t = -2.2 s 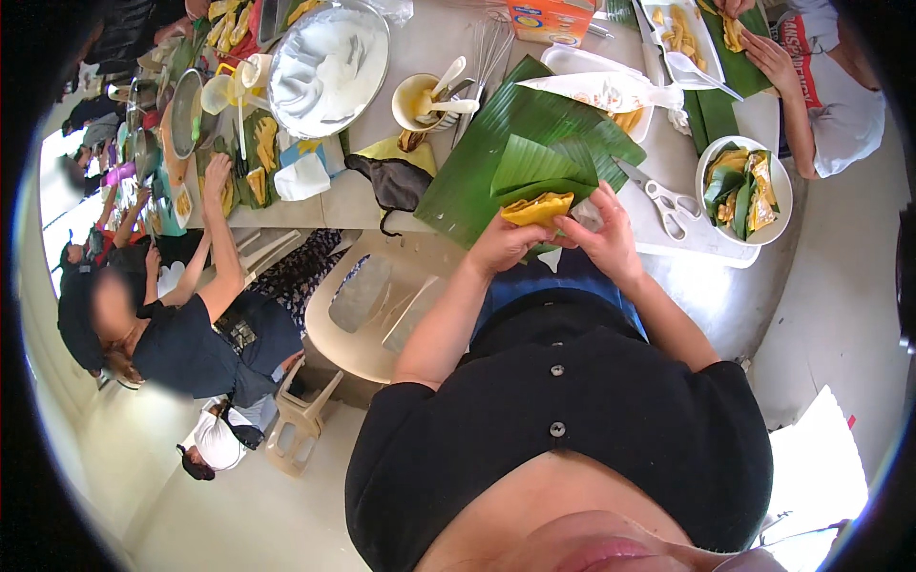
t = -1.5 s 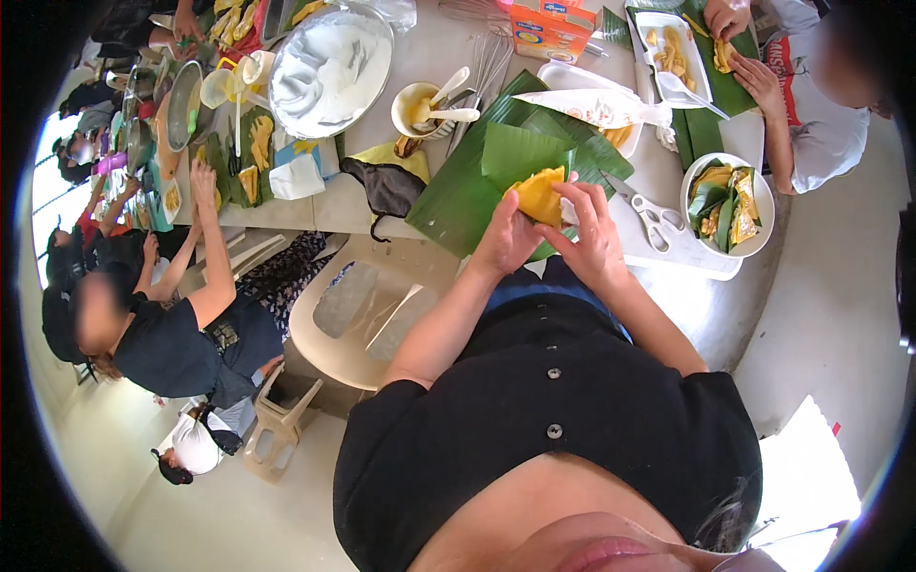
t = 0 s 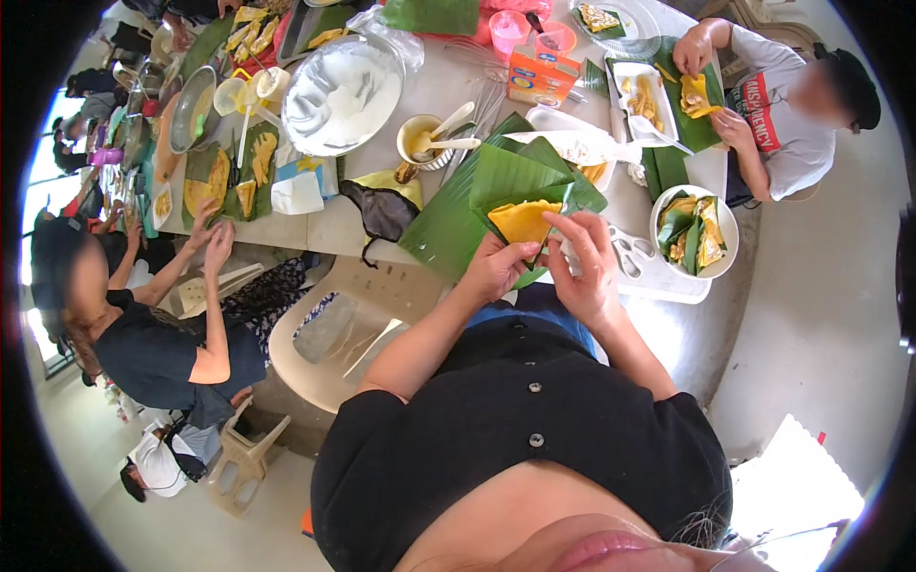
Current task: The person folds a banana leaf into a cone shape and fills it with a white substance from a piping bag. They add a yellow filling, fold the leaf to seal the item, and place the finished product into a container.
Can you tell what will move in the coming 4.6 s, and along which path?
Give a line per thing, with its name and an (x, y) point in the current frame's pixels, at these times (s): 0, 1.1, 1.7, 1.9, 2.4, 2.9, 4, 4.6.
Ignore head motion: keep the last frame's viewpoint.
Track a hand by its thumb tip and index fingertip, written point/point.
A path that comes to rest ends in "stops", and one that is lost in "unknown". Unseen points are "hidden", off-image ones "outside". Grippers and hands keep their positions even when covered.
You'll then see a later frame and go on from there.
yellow crepe in a banana leaf wrapper: (522, 204) (526, 210) (521, 221) (476, 229) (463, 245) (472, 232) (492, 231) (508, 244)
white piping bag: (582, 147) (582, 147) (582, 147) (582, 147) (575, 142) (596, 134) (645, 127) (676, 245)
crumpled white tissue: (568, 250) (571, 259) (686, 215) hidden hidden hidden hidden hidden
left hand: (531, 244)/(535, 211) (527, 243)/(530, 211) (525, 276)/(544, 224) (495, 278)/(510, 219) (490, 289)/(496, 227) (496, 278)/(508, 219) (508, 273)/(522, 238) (524, 290)/(537, 262)
right hand: (557, 251)/(552, 211) (555, 269)/(540, 248) (674, 196)/(687, 175) (637, 173)/(630, 165) (613, 138)/(617, 147) (624, 123)/(628, 116) (726, 108)/(693, 119) (808, 197)/(755, 212)

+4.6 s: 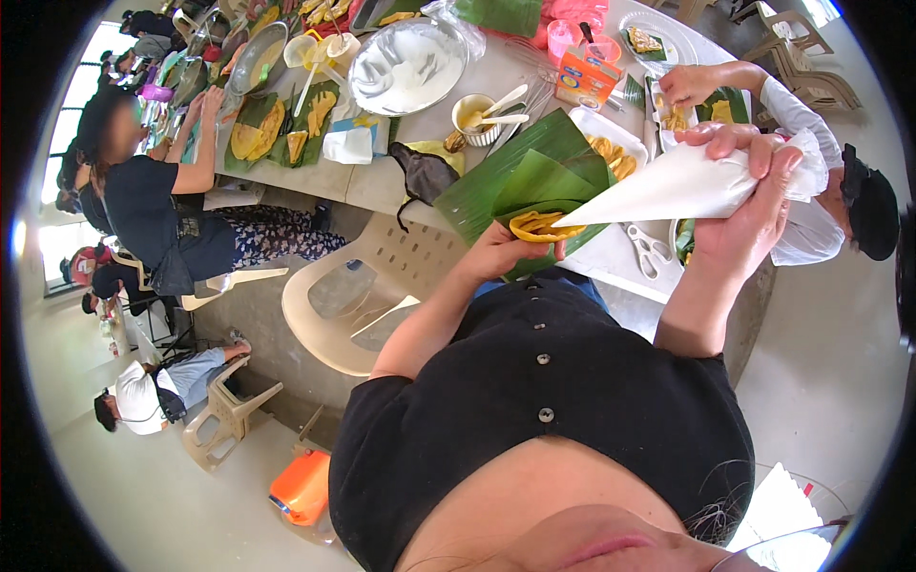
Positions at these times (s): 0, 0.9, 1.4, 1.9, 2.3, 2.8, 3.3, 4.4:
white piping bag: (687, 183) (673, 220) (665, 215) (668, 218) (673, 230) (680, 235) (689, 237) (710, 247)
left hand: (549, 252)/(564, 228) (547, 259)/(564, 237) (545, 257)/(563, 233) (548, 253)/(552, 247) (550, 256)/(556, 246) (547, 256)/(555, 248) (545, 254)/(556, 243) (539, 256)/(558, 231)
right hand: (797, 157)/(754, 170) (786, 209)/(726, 209) (781, 209)/(718, 212) (779, 208)/(721, 216) (784, 236)/(724, 229) (786, 230)/(730, 234) (788, 231)/(735, 237) (806, 247)/(752, 248)

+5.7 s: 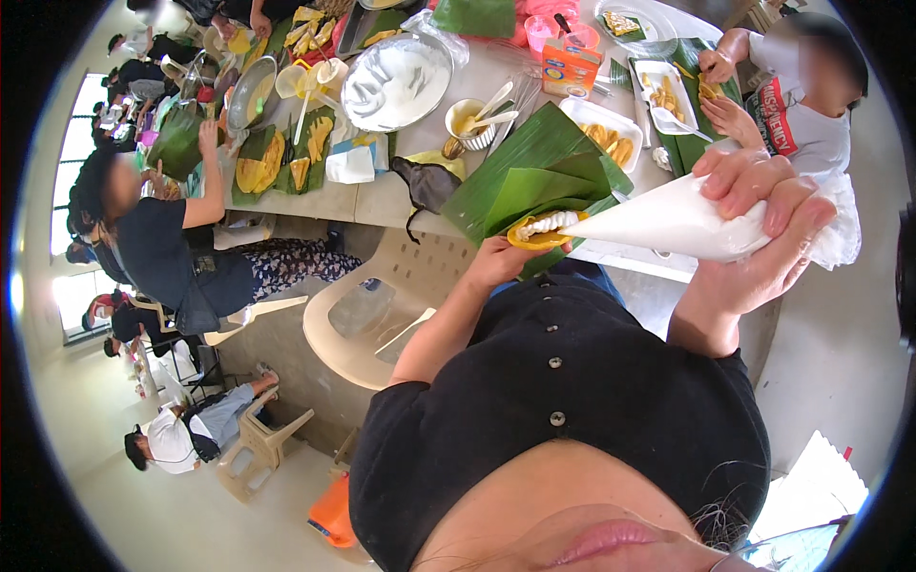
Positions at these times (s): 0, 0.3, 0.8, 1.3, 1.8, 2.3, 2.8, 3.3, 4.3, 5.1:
yellow crepe in a banana leaf wrapper: (544, 212) (547, 216) (546, 216) (546, 215) (546, 213) (531, 200) (535, 194) (537, 191) (362, 226) (336, 307)
white piping bag: (697, 217) (674, 220) (663, 233) (676, 235) (684, 233) (695, 205) (713, 197) (708, 185) (586, 161) (594, 144)
left hand: (551, 245)/(562, 226) (547, 248)/(559, 223) (544, 255)/(556, 225) (543, 250)/(557, 223) (548, 251)/(561, 222) (550, 248)/(562, 223) (557, 243)/(570, 216) (554, 241)/(566, 211) (397, 265)/(395, 231) (374, 335)/(365, 287)
right hand: (829, 212)/(769, 225) (807, 210)/(738, 225) (789, 236)/(719, 245) (802, 246)/(734, 248) (801, 230)/(739, 247) (810, 186)/(764, 204) (816, 178)/(771, 197) (809, 168)/(765, 187) (603, 118)/(598, 126) (592, 100)/(597, 107)

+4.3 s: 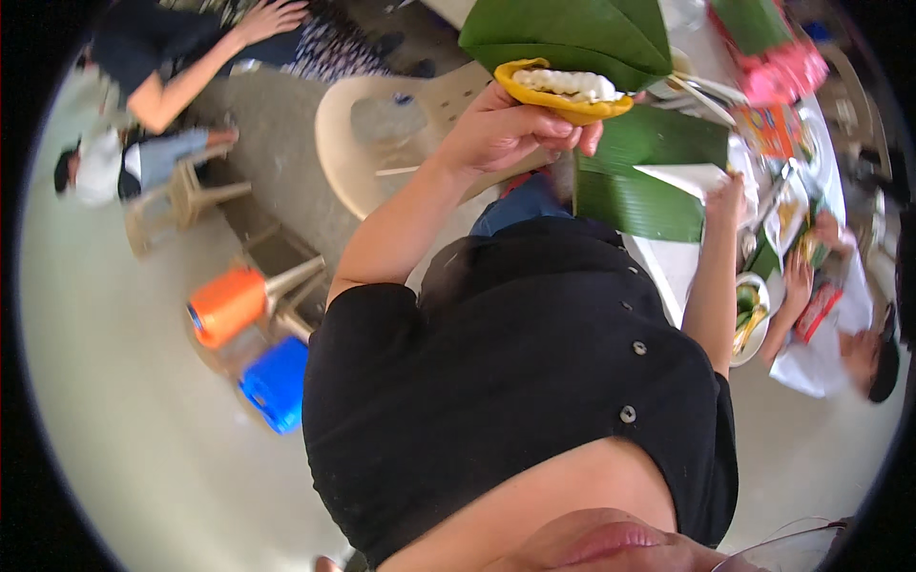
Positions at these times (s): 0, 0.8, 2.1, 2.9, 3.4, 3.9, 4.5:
yellow crepe in a banana leaf wrapper: (565, 60) (425, 107) (594, 82) (649, 74) (625, 61) (634, 52) (589, 27)
white piping bag: (694, 180) (709, 176) (826, 144) (810, 118) (816, 157) (818, 204) (740, 200)
left hand: (563, 131)/(596, 101) (450, 173)/(479, 113) (615, 158)/(631, 103) (672, 146)/(677, 101) (642, 132)/(656, 81) (639, 128)/(662, 83) (592, 106)/(625, 59)
right hand: (738, 172)/(727, 171) (744, 153)/(738, 159) (844, 180)/(846, 176) (827, 152)/(824, 142) (831, 124)/(830, 115) (830, 240)/(832, 225) (755, 248)/(756, 234)

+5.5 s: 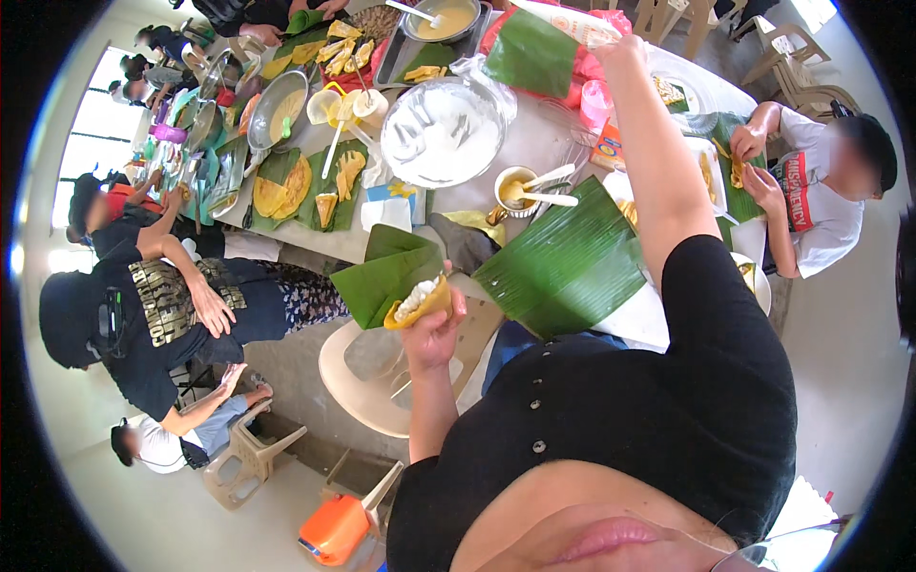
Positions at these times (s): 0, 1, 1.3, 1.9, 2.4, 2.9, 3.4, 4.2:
yellow crepe in a banana leaf wrapper: (401, 283) (406, 280) (407, 281) (448, 272) (498, 269) (523, 269) (540, 261) (559, 268)
white piping bag: (580, 24) (559, 43) (560, 44) (565, 38) stops
left hand: (441, 318)/(435, 267) (446, 306)/(432, 264) (446, 307)/(433, 263) (482, 312)/(477, 255) (518, 324)/(537, 264) (534, 324)/(566, 272) (544, 314)/(569, 280) (549, 316)/(576, 274)
right hand: (630, 41)/(621, 39) (590, 29)/(595, 38) (589, 37)/(593, 43) (632, 56)/(635, 36) (580, 277)/(568, 257) (565, 284)/(553, 256) (581, 304)/(583, 274) (577, 311)/(586, 292)

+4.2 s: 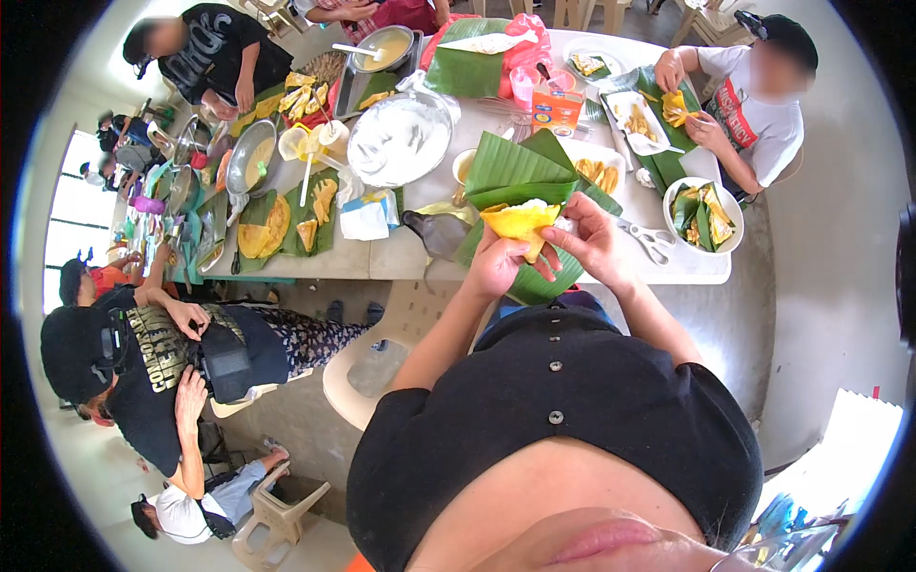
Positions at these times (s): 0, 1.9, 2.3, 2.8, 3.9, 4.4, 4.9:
yellow crepe in a banana leaf wrapper: (520, 200) (656, 228) (701, 236) (707, 225) (708, 205) (706, 206) (703, 223)
crumpled white tissue: (564, 225) (690, 247) (729, 240) (731, 218) (726, 203) (723, 200) (714, 211)
left hand: (524, 248)/(538, 206) (639, 241)/(640, 219) (697, 252)/(696, 237) (707, 248)/(707, 237) (704, 220)/(702, 205) (699, 225)/(692, 209) (694, 227)/(684, 206)
right hand: (547, 232)/(549, 214) (677, 254)/(678, 221) (721, 252)/(714, 223) (726, 233)/(714, 210) (721, 210)/(718, 193) (726, 210)/(722, 193) (724, 196)/(713, 170)

